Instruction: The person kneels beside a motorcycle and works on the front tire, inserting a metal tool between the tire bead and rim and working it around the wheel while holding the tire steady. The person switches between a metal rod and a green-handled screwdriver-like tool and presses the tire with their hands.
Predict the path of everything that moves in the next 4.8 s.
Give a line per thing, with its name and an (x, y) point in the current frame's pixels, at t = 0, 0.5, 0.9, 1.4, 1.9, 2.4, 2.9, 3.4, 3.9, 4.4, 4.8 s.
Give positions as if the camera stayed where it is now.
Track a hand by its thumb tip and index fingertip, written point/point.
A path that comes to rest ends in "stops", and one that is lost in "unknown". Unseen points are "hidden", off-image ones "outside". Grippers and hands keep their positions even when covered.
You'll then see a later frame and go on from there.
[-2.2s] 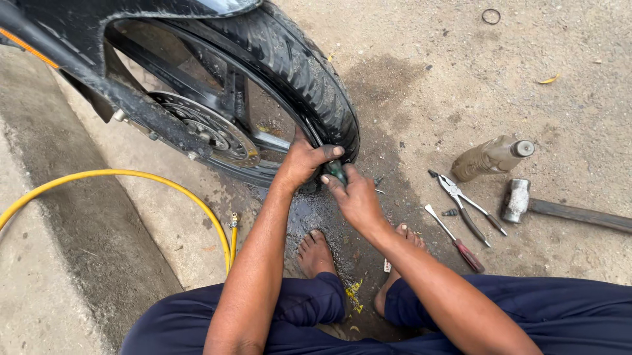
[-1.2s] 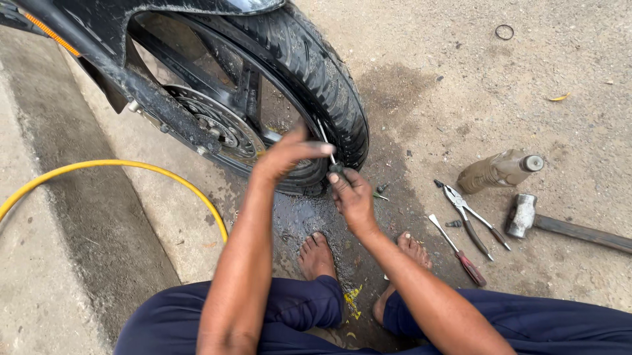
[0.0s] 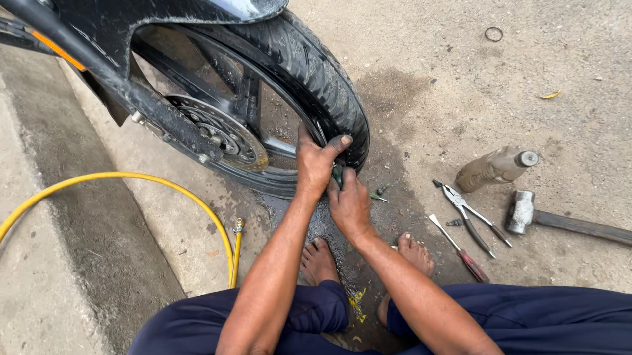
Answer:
green-handled screwdriver: (336, 170) (356, 151) (352, 155) hidden hidden hidden hidden hidden hidden (349, 176) (355, 165)
left hand: (347, 139)/(322, 120) (332, 136)/(319, 111) (316, 107)/(310, 86) (264, 98)/(298, 82) (268, 97)/(298, 80) (252, 92)/(297, 72) (250, 95)/(301, 77) (268, 101)/(294, 86) (314, 107)/(307, 82) (306, 108)/(298, 87) (307, 107)/(300, 87)
right hand: (331, 181)/(342, 178) (355, 173)/(375, 163) (366, 170)/(363, 150) (293, 98)/(304, 93) (263, 92)/(281, 84) (208, 87)/(235, 71) (200, 78)/(208, 72) (258, 103)/(261, 91) (364, 205)/(372, 197) (353, 199)/(359, 181) (363, 179)/(366, 169)

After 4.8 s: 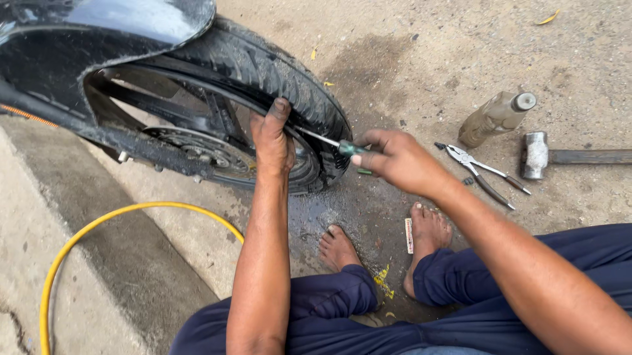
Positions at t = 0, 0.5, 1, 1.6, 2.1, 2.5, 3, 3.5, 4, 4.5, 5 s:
green-handled screwdriver: (345, 148) (325, 166) (342, 156) (325, 165) (334, 161) (333, 138) (336, 153) (332, 155) (325, 159) (324, 146) (323, 151)
left hand: (281, 102)/(272, 82) (281, 98)/(274, 88) (282, 100)/(273, 86) (280, 98)/(273, 84) (283, 97)/(271, 77) (283, 98)/(274, 81) (284, 100)/(275, 80) (284, 98)/(283, 94) (283, 100)/(280, 87) (262, 90)/(271, 86) (267, 91)/(272, 84)
right hand: (355, 160)/(358, 148) (326, 178)/(332, 165) (345, 174)/(348, 155) (323, 175)/(330, 168) (338, 177)/(343, 168) (332, 148)/(347, 144) (344, 154)/(336, 165) (336, 168)/(342, 161) (323, 171)/(333, 162) (330, 149)/(327, 159) (324, 161)/(337, 153)

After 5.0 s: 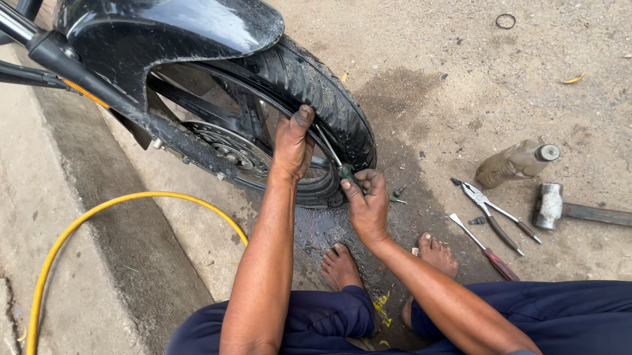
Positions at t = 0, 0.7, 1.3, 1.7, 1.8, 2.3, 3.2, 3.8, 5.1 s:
green-handled screwdriver: (345, 171) (359, 157) (365, 158) (358, 163) (359, 160) (361, 149) (359, 151) (366, 155) (344, 172)
left hand: (304, 107)/(308, 100) (311, 93)/(309, 79) (305, 100)/(305, 79) (303, 107)/(301, 88) (303, 105)/(303, 87) (308, 104)/(307, 105) (308, 102)/(308, 92) (314, 103)/(307, 87) (308, 99)/(311, 97)
right hand: (344, 180)/(357, 175) (360, 173)/(369, 162) (368, 170)/(374, 159) (362, 171)/(370, 164) (361, 169)/(369, 166) (367, 155)/(382, 170) (364, 159)/(363, 163) (368, 162)/(382, 173) (353, 177)/(345, 187)

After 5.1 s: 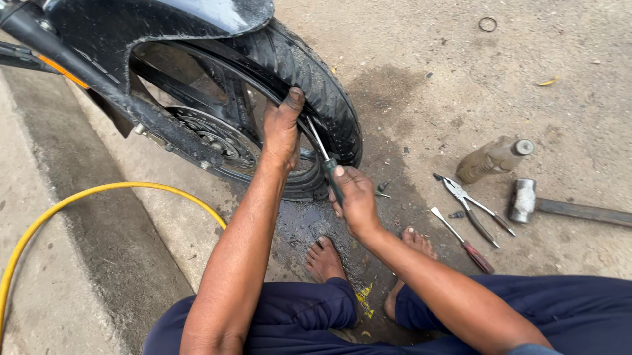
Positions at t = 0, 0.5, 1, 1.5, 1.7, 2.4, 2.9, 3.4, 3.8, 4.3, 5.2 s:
green-handled screwdriver: (330, 165) (340, 155) (330, 165) (338, 162) (342, 156) (317, 116) hidden hidden hidden hidden hidden
left hand: (296, 89)/(298, 88) (297, 91)/(293, 81) (295, 96)/(298, 88) (302, 91)/(302, 89) (304, 91)/(301, 82) (304, 90)/(302, 79) (303, 95)/(304, 93) (299, 92)/(295, 71) (295, 89)/(299, 72) (272, 82)/(289, 74) (242, 96)/(276, 70)
right hand: (339, 169)/(330, 179) (340, 170)/(349, 162) (330, 174)/(336, 167) (341, 174)/(348, 170) (343, 160)/(349, 161) (330, 122)/(364, 127) (321, 103)/(316, 93) (337, 133)/(341, 123) (326, 100)/(329, 97) (237, 64)/(265, 62) (200, 93)/(235, 91)

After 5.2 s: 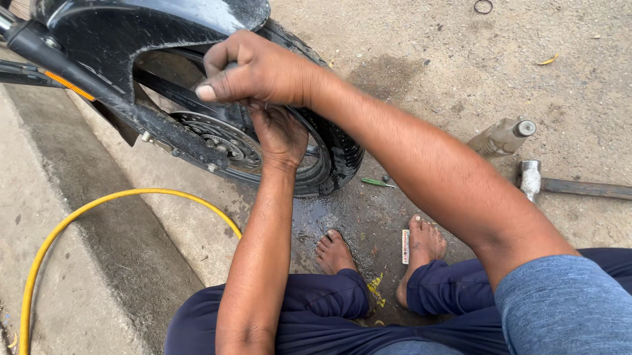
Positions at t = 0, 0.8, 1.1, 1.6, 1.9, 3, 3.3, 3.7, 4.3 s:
green-handled screwdriver: hidden (297, 48) (243, 57) (340, 125) (343, 147) (358, 128) (350, 148) (345, 143) (348, 154)
left hand: (242, 96)/(274, 68) (283, 83)/(291, 72) (256, 90)/(287, 74) (285, 90)/(293, 76) (284, 91)/(291, 84) (282, 88)/(287, 81) (282, 88)/(285, 79) (282, 88)/(288, 81) (284, 86)/(288, 76)
right hand: (203, 96)/(236, 92) (262, 53)/(287, 63) (210, 71)/(242, 72) (319, 112)/(328, 110) (360, 169)/(358, 149) (360, 143)/(363, 126) (351, 160)/(356, 139) (347, 162)/(353, 139) (346, 170)/(353, 152)

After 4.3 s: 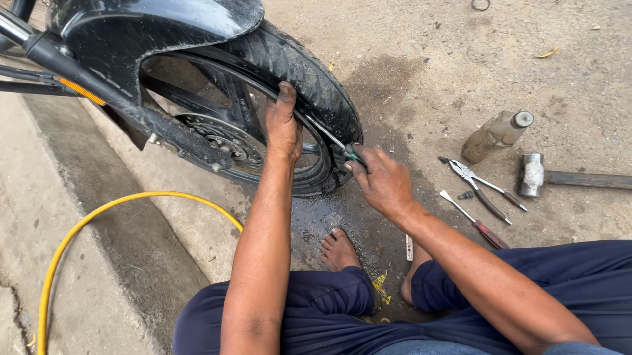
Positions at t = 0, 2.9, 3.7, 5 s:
red-handled flat screwdriver: (475, 223) (464, 213) (357, 161) (346, 129)
right hand: (347, 166)/(353, 149) (477, 226)/(484, 222) (364, 171)/(362, 158) (350, 151)/(361, 146)

